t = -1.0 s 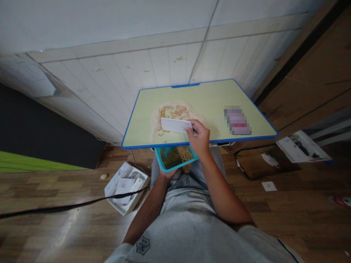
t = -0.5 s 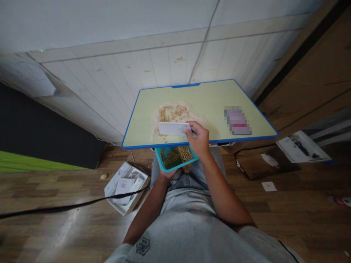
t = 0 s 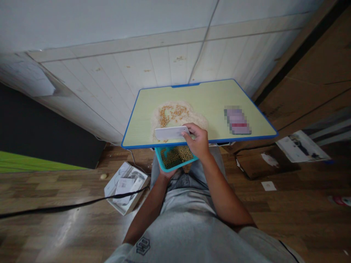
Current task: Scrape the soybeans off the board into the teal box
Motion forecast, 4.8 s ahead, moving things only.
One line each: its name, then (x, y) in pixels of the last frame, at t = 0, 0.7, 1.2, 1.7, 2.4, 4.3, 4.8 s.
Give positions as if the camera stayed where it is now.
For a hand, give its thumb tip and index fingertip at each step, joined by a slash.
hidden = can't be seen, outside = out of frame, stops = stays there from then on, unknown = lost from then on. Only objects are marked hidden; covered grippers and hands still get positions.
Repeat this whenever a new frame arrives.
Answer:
white plastic scraper card: (171, 133) (170, 136) (188, 122) (182, 124) (176, 127) (168, 135) (163, 135)
teal plastic box: (176, 157) (176, 157) (178, 157) (178, 157) (177, 157) hidden (168, 156)
right hand: (180, 133)/(179, 129) (180, 135)/(179, 132) (196, 126)/(195, 122) (190, 128)/(189, 124) (184, 130)/(182, 126) (177, 134)/(176, 131) (171, 135)/(170, 131)

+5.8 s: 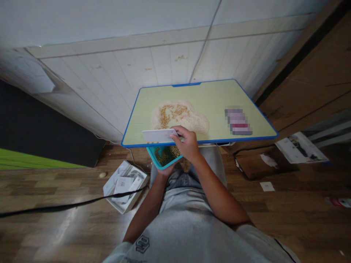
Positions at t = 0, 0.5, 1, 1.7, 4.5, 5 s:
white plastic scraper card: (159, 136) (160, 136) (158, 137) (182, 124) (191, 120) (192, 120)
teal plastic box: (166, 155) (165, 155) (164, 155) (172, 155) hidden (179, 156)
left hand: (157, 148)/(163, 142) (157, 149)/(164, 142) (158, 148)/(163, 142) (159, 146)/(171, 142) unknown
right hand: (168, 136)/(166, 133) (168, 135)/(166, 132) (167, 136)/(165, 133) (191, 126)/(191, 124) (198, 123)/(204, 113) (199, 124)/(205, 114)

